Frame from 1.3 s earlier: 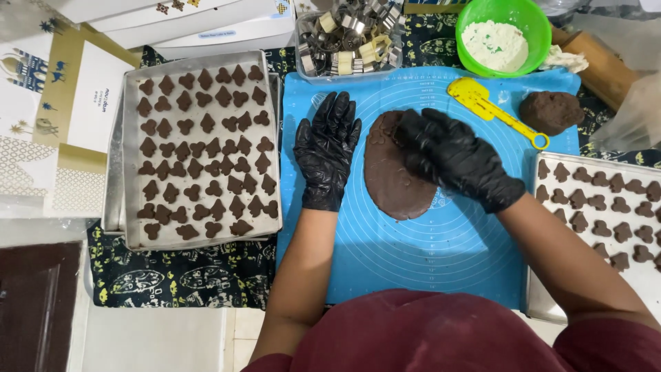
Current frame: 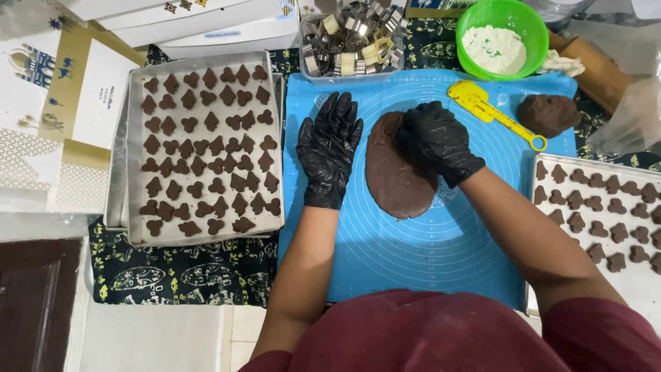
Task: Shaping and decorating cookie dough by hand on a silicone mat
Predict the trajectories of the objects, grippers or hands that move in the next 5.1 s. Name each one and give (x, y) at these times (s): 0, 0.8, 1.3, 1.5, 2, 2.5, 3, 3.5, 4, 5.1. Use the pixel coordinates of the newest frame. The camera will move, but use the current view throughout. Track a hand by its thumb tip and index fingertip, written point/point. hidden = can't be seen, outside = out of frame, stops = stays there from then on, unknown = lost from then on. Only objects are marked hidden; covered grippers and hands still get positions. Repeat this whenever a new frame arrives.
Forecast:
right hand: (396, 125)/(402, 103) (476, 99)/(495, 107) (425, 147)/(424, 118) (418, 149)/(423, 122) (415, 158)/(417, 121) (409, 198)/(401, 150) (416, 167)/(405, 145) (413, 146)/(417, 120) (471, 112)/(479, 118) (444, 148)/(451, 131)

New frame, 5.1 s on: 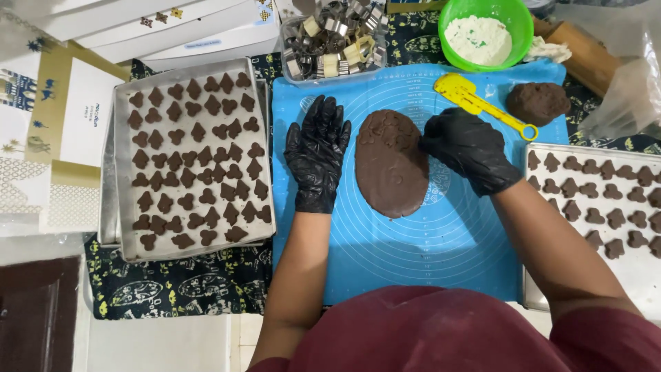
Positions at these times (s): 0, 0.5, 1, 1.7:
right hand: (431, 146)/(437, 128) (434, 148)/(445, 105) (411, 165)/(412, 137) (435, 135)/(437, 117)

